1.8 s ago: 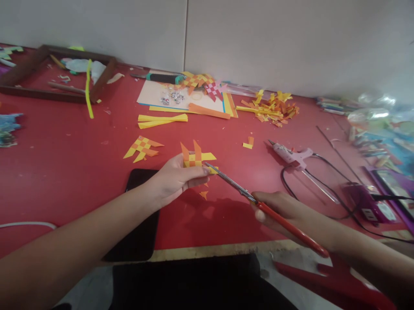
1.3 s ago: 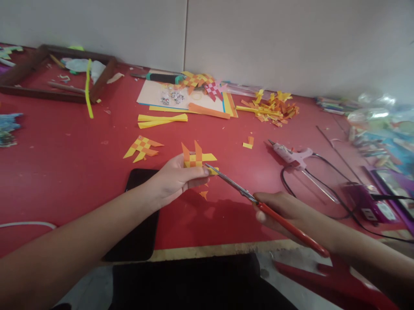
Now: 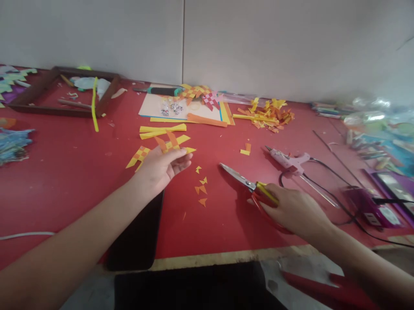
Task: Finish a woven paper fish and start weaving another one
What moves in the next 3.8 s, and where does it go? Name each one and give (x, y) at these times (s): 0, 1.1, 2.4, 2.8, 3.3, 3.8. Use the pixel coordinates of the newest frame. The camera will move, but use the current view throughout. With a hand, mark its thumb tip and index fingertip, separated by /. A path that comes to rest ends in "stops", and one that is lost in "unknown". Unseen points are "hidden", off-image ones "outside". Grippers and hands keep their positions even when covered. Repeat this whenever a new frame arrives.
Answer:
small orange and yellow paper offcuts: (202, 188) (200, 170) (217, 154) (217, 154) (219, 146) (237, 131)
right hand: (254, 196)/(262, 196) (204, 222)/(199, 176) (213, 134)/(205, 122) (226, 149)/(215, 138) (225, 180)/(208, 159) (238, 151)/(232, 135)

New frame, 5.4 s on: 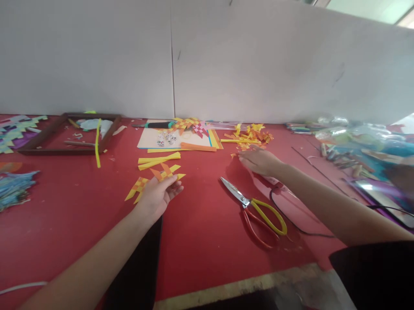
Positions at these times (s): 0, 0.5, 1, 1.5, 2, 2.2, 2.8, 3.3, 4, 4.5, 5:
orange and yellow woven paper fish: (166, 175) (191, 194) (199, 188) (206, 210) stops
clear plastic box of googly eyes: (166, 139) (166, 139) (166, 139) (166, 139) (166, 136) (166, 136) (199, 195) (206, 210) (204, 207) (203, 207) (205, 210)
tiny googly eye: hidden hidden hidden hidden hidden hidden hidden hidden (202, 187) (207, 176) hidden
left hand: (179, 175)/(173, 178) (202, 199)/(195, 191) (197, 190)/(189, 195) (200, 212)/(203, 200) (195, 190)/(192, 189) (170, 174)/(167, 177) (197, 189)/(196, 183) (204, 203)/(204, 194) (204, 199)/(204, 193) (201, 199)/(202, 192) (206, 207)/(206, 198)
right hand: (240, 160)/(235, 162) (212, 189)/(208, 179) (211, 198)/(214, 191) (201, 143)/(198, 145) (169, 147)/(166, 140) (173, 144)/(171, 143) (204, 184)/(202, 188) (204, 188)/(213, 194) (205, 185)/(210, 187) (209, 170)/(209, 177) (200, 188)/(205, 193)

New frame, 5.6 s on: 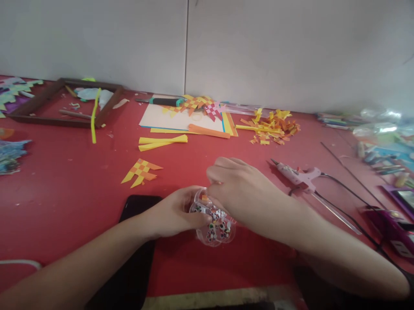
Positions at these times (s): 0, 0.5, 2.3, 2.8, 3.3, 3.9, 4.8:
orange and yellow woven paper fish: (210, 204) (210, 204) (210, 204) (211, 207) (208, 188) (205, 190) (203, 193)
clear plastic box of googly eyes: (213, 218) (215, 224) hidden (166, 117) stops
pink hot glue gun: (295, 177) (295, 177) (297, 175) (329, 153) (304, 172) (261, 206) (257, 207)
left hand: (218, 222)/(220, 209) (212, 229)/(219, 215) unknown
right hand: (213, 197)/(224, 206) (211, 201)/(221, 208) (323, 172)/(295, 166) (328, 160)/(314, 149) unknown

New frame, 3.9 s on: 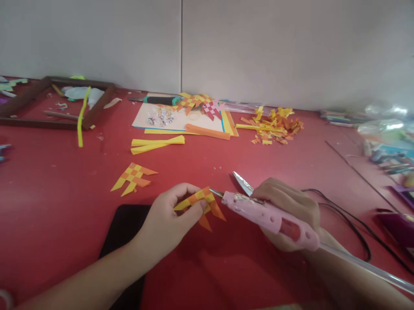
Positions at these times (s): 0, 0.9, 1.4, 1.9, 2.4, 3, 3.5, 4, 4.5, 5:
pink hot glue gun: (268, 218) (264, 219) (263, 218) (264, 218) (264, 218) (285, 180) (293, 175) stops
tiny googly eye: (221, 168) (221, 168) (221, 168) (221, 168) (221, 168) (221, 168) (220, 168) (220, 168) (216, 181) (211, 198)
right hand: (261, 213)/(254, 205) (257, 215)/(255, 209) (257, 215)/(255, 210) (257, 217)/(257, 211) (259, 217)/(255, 208) (288, 184)/(283, 176) (255, 169)/(251, 170) (221, 165)/(220, 169) (223, 176)/(220, 183) (219, 196)/(214, 201)

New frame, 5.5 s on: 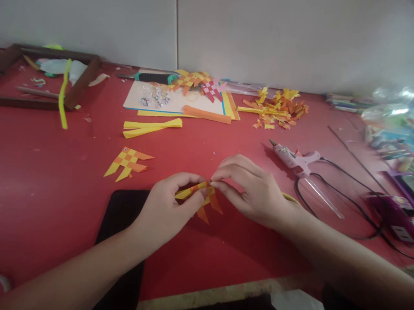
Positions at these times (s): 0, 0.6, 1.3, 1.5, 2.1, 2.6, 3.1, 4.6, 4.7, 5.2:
orange and yellow woven paper fish: (203, 190) (204, 191) (206, 193) (206, 193) (207, 195) (207, 195) (214, 184) (191, 171) (194, 174) (196, 176)
pink hot glue gun: (294, 159) (294, 159) (294, 159) (294, 159) (294, 159) (294, 159) (294, 159) (280, 216) (260, 217) (260, 212)
left hand: (207, 188)/(206, 188) (207, 190)/(204, 192) (208, 193)/(205, 196) (209, 192)/(206, 196) (212, 194)/(207, 197) (212, 193)/(207, 197) (191, 151)/(208, 177) (198, 173)/(188, 177) (199, 174)/(187, 179) (205, 179)/(199, 168)
right hand: (217, 181)/(214, 183) (215, 185)/(212, 189) (217, 188)/(216, 191) (216, 187)/(216, 191) (218, 190)/(218, 192) (217, 189)/(216, 193) (235, 189)/(230, 192) (257, 196)/(245, 190) (255, 198)/(242, 191) (252, 193)/(245, 195)

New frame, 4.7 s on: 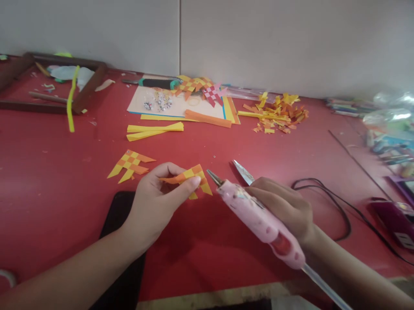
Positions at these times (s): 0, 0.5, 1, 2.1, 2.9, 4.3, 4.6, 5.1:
pink hot glue gun: (259, 220) (258, 216) (261, 217) (265, 219) (265, 220) (292, 162) stops
tiny googly eye: (214, 157) (214, 157) (214, 157) (214, 157) (214, 157) (214, 157) (213, 158) (214, 171)
left hand: (199, 177)/(187, 182) (204, 182)/(198, 171) (201, 184)/(194, 181) (198, 185)/(195, 181) (200, 184)/(196, 182) (200, 180)/(193, 183) (202, 181)/(194, 183) (204, 185)/(197, 186)
right hand: (253, 201)/(241, 195) (251, 197)/(243, 198) (251, 198)/(249, 200) (254, 199)/(254, 201) (255, 200)/(255, 203) (245, 154)/(242, 154) (214, 156)/(213, 157) (216, 167)/(217, 171)

